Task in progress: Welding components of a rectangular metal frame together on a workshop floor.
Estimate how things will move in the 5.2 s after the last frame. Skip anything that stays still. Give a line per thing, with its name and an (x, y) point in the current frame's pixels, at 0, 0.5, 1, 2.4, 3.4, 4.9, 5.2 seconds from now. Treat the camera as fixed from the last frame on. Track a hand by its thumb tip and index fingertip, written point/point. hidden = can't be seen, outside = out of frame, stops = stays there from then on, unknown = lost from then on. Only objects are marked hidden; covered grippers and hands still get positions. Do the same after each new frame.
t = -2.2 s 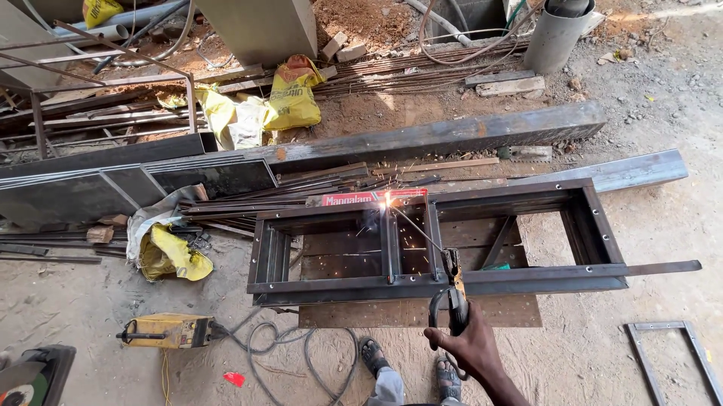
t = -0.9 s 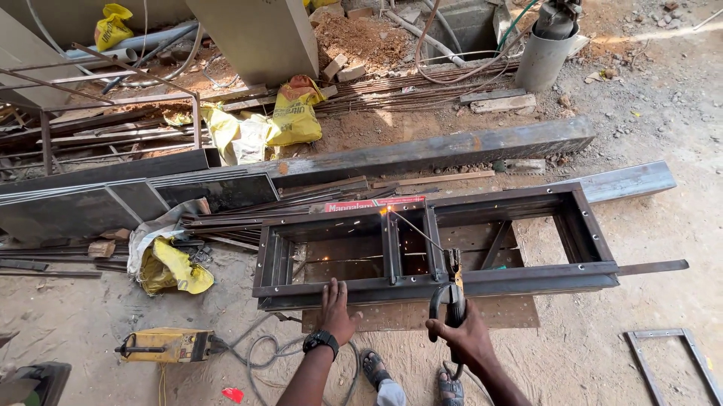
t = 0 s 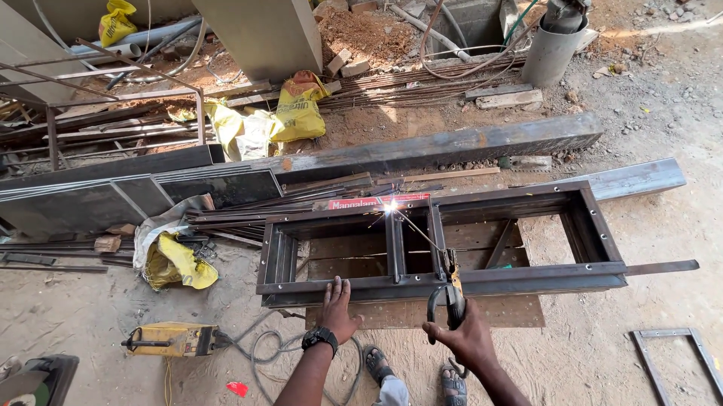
welding electrode holder with rod: (453, 297) (453, 298) (453, 297) (459, 294) (482, 286) (492, 287) (484, 289)
right hand: (425, 330)/(456, 310) (424, 330)/(455, 311) (424, 328)/(454, 314) (435, 320)/(456, 304) (449, 313)/(477, 294) (460, 311)/(487, 294) (466, 312)/(473, 305)

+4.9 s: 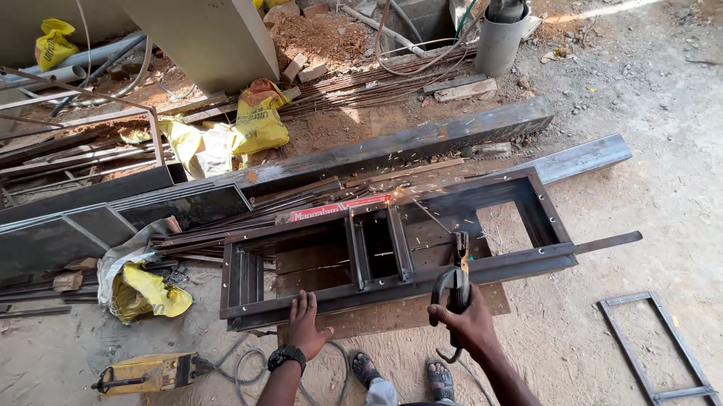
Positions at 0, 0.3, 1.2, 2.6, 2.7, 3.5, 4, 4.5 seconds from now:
welding electrode holder with rod: (459, 283) (451, 286) (347, 295) (353, 292) (352, 291) (357, 293) (348, 292) (358, 289)
left hand: (331, 331)/(310, 292) (333, 327)/(315, 290) (311, 304)/(305, 297) stops
right hand: (430, 311)/(456, 289) (434, 311)/(443, 303) (345, 321)/(366, 289) (353, 317)/(371, 287) (353, 318)/(372, 284) (358, 317)/(375, 286) (353, 322)/(364, 287) (360, 317)/(378, 286)

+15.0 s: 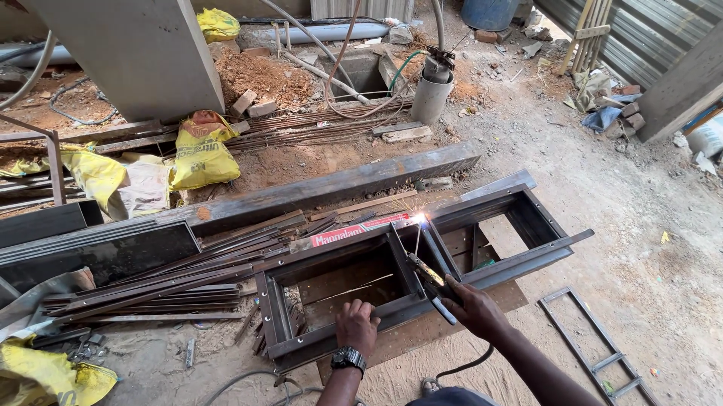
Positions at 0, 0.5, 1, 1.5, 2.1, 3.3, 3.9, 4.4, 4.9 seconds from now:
welding electrode holder with rod: (433, 280) (428, 282) (432, 283) (433, 283) (434, 280) (398, 291) stops
right hand: (443, 301)/(448, 278) (442, 307)/(445, 275) (443, 306)/(448, 277) (443, 305)/(449, 278) (443, 302)/(451, 275) (409, 313)/(414, 285) stops

